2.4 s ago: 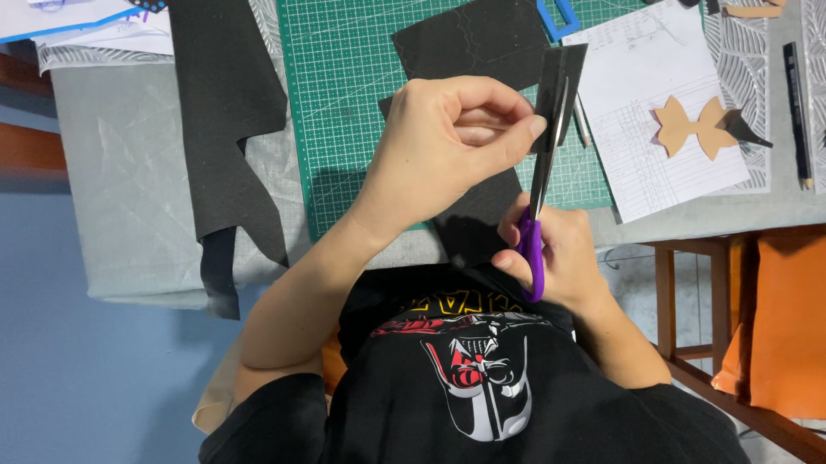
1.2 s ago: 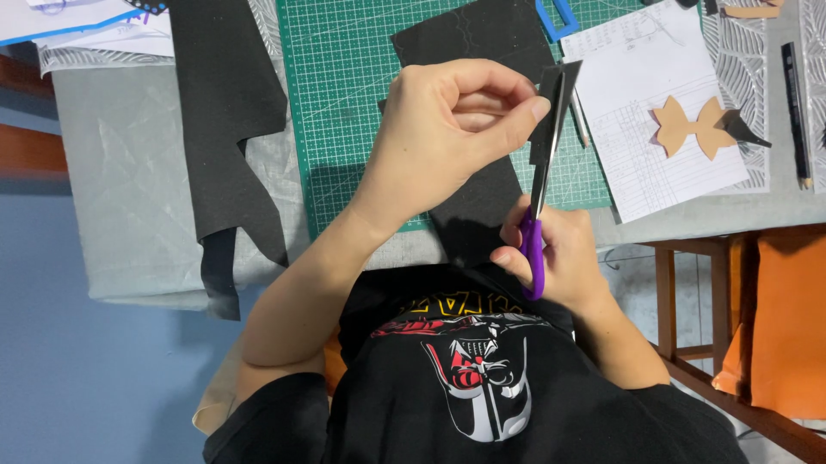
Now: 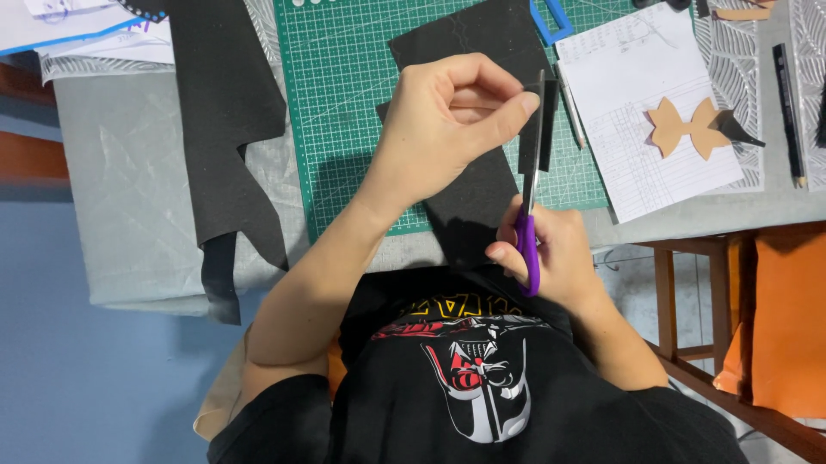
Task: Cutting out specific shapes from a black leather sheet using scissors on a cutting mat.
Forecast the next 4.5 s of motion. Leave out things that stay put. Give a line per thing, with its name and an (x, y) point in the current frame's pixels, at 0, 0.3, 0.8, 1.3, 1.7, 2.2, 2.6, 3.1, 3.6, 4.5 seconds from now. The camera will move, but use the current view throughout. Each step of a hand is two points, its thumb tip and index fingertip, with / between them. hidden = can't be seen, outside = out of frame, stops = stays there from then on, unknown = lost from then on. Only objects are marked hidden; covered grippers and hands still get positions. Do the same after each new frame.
purple-handled scissors: (529, 200) (522, 206) (622, 183) (678, 71) outside (682, 138) (648, 200) (583, 181) (517, 147) (482, 245)
large black leather sheet: (470, 168) (470, 168) (470, 168) (470, 168) (470, 168) (458, 124) (448, 137) (400, 90) (418, 116) (409, 97)
small black leather strip: (536, 126) (527, 118) (521, 110) (617, 92) hidden hidden hidden hidden hidden hidden
left hand: (528, 111)/(521, 105) (511, 96)/(507, 89) (511, 86)/(501, 79) (529, 113)/(507, 86) (354, 162)/(348, 129) (450, 90)/outside (426, 99)/(420, 90) (395, 101)/(379, 68) (422, 140)/(414, 103) (440, 158)/(423, 123)
right hand: (483, 249)/(506, 245) (491, 260)/(512, 257) (563, 245)/(573, 220) (589, 95)/(632, 98) outside (613, 169)/(636, 148) (589, 229)/(599, 226) (531, 222)/(544, 209) (457, 187)/(489, 170) (480, 312)/(465, 291)

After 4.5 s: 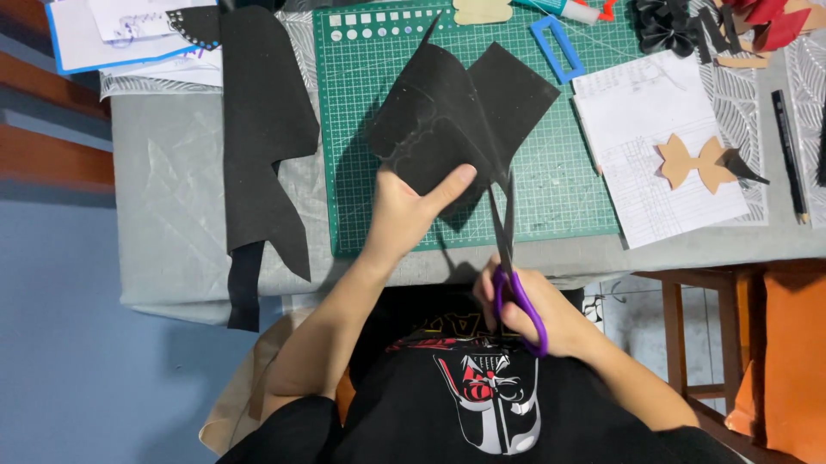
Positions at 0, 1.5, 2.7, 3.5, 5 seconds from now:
purple-handled scissors: (506, 258) (521, 260) (589, 172) (618, 259) (598, 272)
large black leather sheet: (454, 119) (471, 159) (454, 178) (479, 161) (477, 168)
left hand: (470, 177)/(454, 146) (391, 143)/(404, 144) (396, 254)/(393, 194) (459, 200)/(454, 164) (462, 194)/(465, 136)
right hand: (505, 319)/(487, 303) (537, 321)/(515, 300) (536, 214)/(570, 209) (608, 318)/(588, 299) (647, 312)/(629, 334)

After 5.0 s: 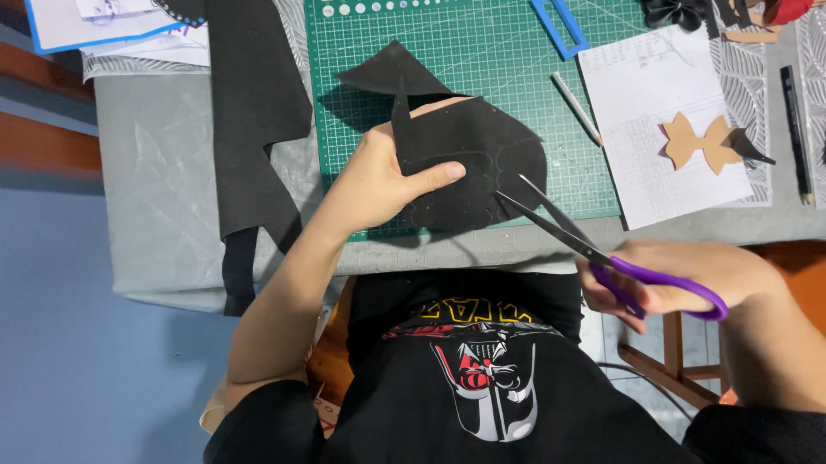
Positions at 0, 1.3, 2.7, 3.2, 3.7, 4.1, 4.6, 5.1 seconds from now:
purple-handled scissors: (594, 255) (537, 236) (517, 249) (524, 247) (527, 241) (534, 239) (536, 234) (544, 224)
large black leather sheet: (471, 148) (486, 170) (489, 166) (513, 168) (503, 164) (504, 166) (514, 171) (531, 154)
left hand: (456, 176)/(459, 115) (478, 208)/(492, 134) (476, 211)/(481, 218) (485, 206)/(493, 198) (492, 205)/(494, 179) (481, 198)/(472, 194) (498, 161)/(489, 170) (493, 181)/(494, 156)
right hand: (642, 295)/(625, 318) (576, 282)/(560, 285) (536, 293)/(488, 288) (545, 306)/(489, 287) (531, 302)/(497, 280) (551, 294)/(503, 281) (560, 291)/(511, 286) (563, 291)/(485, 273)

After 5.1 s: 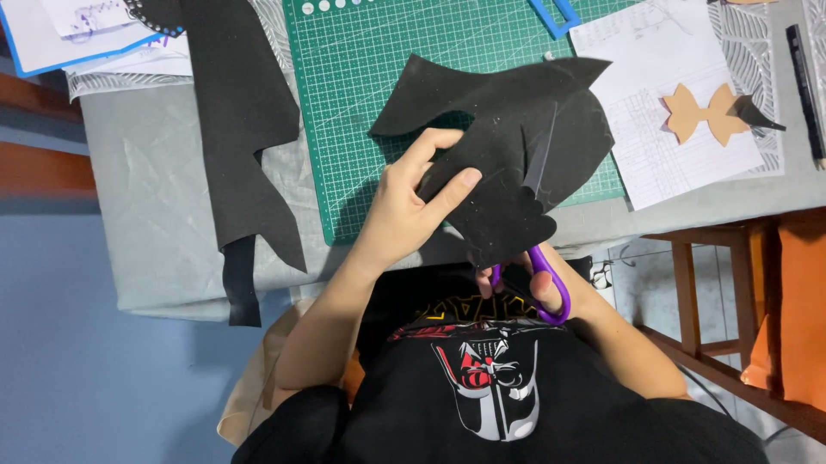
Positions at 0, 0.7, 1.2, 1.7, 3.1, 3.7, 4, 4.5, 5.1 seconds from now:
purple-handled scissors: (532, 213) (533, 208) (529, 208) (533, 214) (538, 221) (516, 192) (506, 195) (514, 183) (522, 199)
large black leather sheet: (510, 142) (507, 147) (506, 146) (515, 150) (507, 146) (510, 107) (496, 106) (500, 106) (490, 108)
left hand: (472, 172)/(472, 146) (474, 190)/(471, 137) (470, 194)/(464, 142) (469, 195)/(468, 129) (459, 122)/(477, 19) (471, 179)/(461, 133) (494, 132)/(495, 141) (495, 139)/(486, 121) (476, 142)/(477, 132)
right hand: (551, 282)/(475, 266) (536, 298)/(479, 279) (532, 287)/(469, 276) (536, 304)/(501, 278) (527, 294)/(531, 277) (474, 244)/(478, 236) (461, 252)/(474, 234) (489, 252)/(477, 229) (500, 272)/(501, 246)

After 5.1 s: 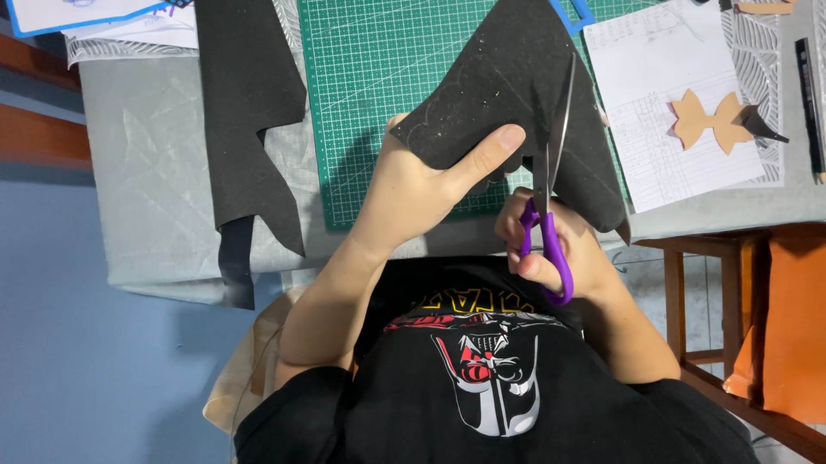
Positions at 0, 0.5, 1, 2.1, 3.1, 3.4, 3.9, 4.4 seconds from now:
large black leather sheet: (523, 103) (530, 110) (536, 95) (527, 88) (531, 94) (535, 96) (540, 110) (534, 103)
left hand: (507, 137)/(507, 127) (508, 153)/(484, 168) (503, 123)/(485, 155) (505, 111)/(488, 135) (515, 127)/(486, 152) (515, 131)/(495, 151) (521, 147)/(507, 162) (528, 146)/(509, 159)
right hand: (516, 271)/(516, 245) (543, 290)/(538, 257) (528, 271)/(530, 253) (517, 277)/(511, 254) (513, 274)/(522, 253) (504, 276)/(525, 255) (519, 275)/(522, 249) (511, 266)/(527, 251)

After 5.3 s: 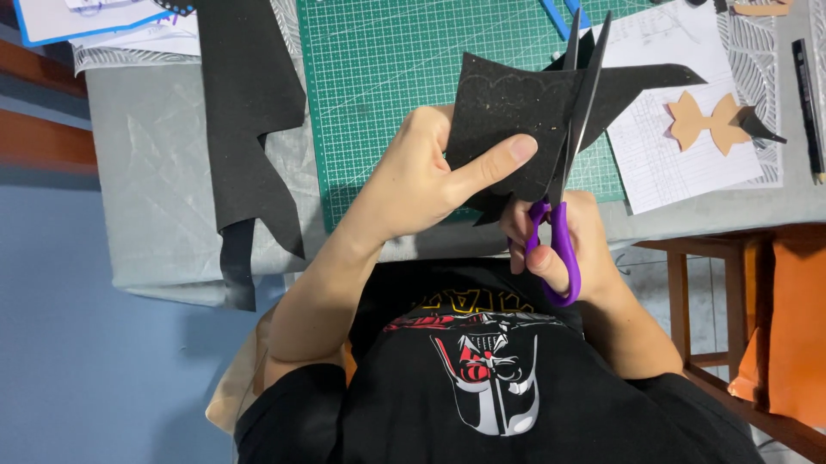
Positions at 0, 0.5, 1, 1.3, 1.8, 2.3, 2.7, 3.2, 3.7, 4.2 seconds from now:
purple-handled scissors: (556, 189) (562, 171) (551, 169) (554, 167) (555, 174) (563, 166) (564, 175) (576, 186) (596, 195) (600, 207)
large black leather sheet: (536, 122) (545, 108) (548, 110) (542, 112) (523, 96) (528, 89) (529, 89) (527, 85) (531, 86) (539, 83)
left hand: (522, 155)/(506, 169) (544, 203)/(516, 140) (525, 134)/(518, 153) (519, 136)/(519, 167) (507, 130)/(509, 155) (533, 124)/(530, 152) (526, 118)/(507, 158) (520, 118)/(480, 168) (522, 125)/(482, 150) (520, 117)/(489, 136)
right hand: (529, 258)/(531, 246) (521, 242)/(504, 214) (513, 247)/(495, 206) (528, 250)/(500, 206) (529, 249)/(521, 227) (550, 262)/(506, 201) (544, 261)/(531, 220) (566, 287)/(564, 244) (589, 300)/(603, 252) (595, 305)/(617, 262)

